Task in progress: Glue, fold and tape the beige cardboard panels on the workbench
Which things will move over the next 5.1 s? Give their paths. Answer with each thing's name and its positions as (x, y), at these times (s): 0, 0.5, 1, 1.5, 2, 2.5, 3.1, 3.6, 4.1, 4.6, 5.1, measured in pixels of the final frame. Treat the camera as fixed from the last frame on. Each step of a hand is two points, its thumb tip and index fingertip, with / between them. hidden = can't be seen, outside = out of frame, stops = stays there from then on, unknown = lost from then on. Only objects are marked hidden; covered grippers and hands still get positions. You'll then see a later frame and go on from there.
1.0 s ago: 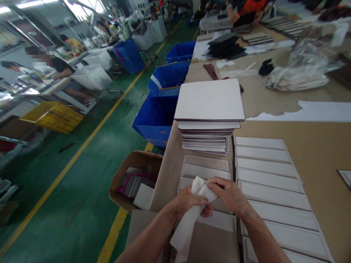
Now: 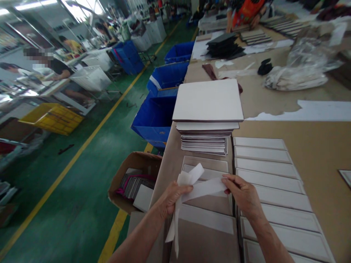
bundle of white tape strips: (179, 196) (176, 185) (182, 175) (182, 175) (182, 174) (181, 174) (183, 175) stops
single white tape strip: (205, 188) (203, 174) (203, 166) (204, 164) stops
left hand: (195, 189)/(194, 186) (187, 173)/(184, 172) (187, 161)/(184, 160) (188, 159)/(184, 158) (188, 159)/(184, 157) (187, 158)/(184, 158) (185, 159)/(182, 155) (185, 159)/(182, 155) (184, 159)/(182, 156) (185, 160)/(183, 156) (185, 161)/(188, 159)
right hand: (224, 179)/(221, 177) (223, 170)/(224, 174) (220, 166)/(220, 169) (221, 165)/(223, 168) (223, 165)/(224, 168) (223, 165)/(225, 168) (223, 165)/(225, 168) (223, 164)/(225, 168) (222, 164)/(225, 169) (224, 164)/(226, 164) (226, 166)/(222, 164)

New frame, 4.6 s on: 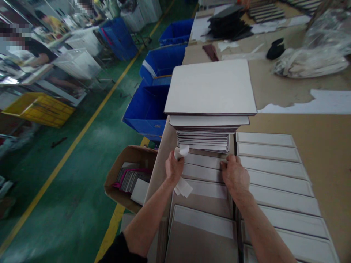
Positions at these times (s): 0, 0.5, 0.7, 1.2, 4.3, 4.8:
right hand: (224, 162)/(226, 162) (226, 165)/(222, 162) (227, 165)/(222, 164) (217, 163)/(213, 160) unknown

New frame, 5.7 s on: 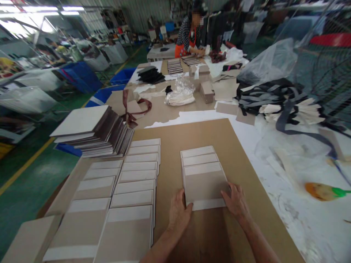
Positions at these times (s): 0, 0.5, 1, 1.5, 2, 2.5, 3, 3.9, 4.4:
beige panel with dark brown back: (206, 186) (204, 184) (157, 195) (194, 171) (198, 166) (198, 167) (198, 171) (196, 165) (189, 195)
beige panel with white taped edges: (201, 160) (201, 160) (201, 160) (201, 160) (201, 160) (201, 160) (201, 160) (193, 147) (187, 172)
left hand: (189, 205)/(185, 191) (189, 201)/(179, 190) (152, 198)/(152, 194) (184, 181)/(183, 177) (187, 183)/(183, 175) (186, 184)/(183, 176) (185, 189)/(181, 180) (186, 185)/(184, 177) (171, 207)/(171, 201)
right hand: (222, 191)/(225, 183) (220, 190)/(218, 188) (173, 229)/(169, 199) (215, 177)/(219, 170) (217, 174)/(222, 170) (218, 173)/(223, 172) (220, 177)/(223, 176) (220, 172)/(225, 171) (215, 201)/(219, 199)

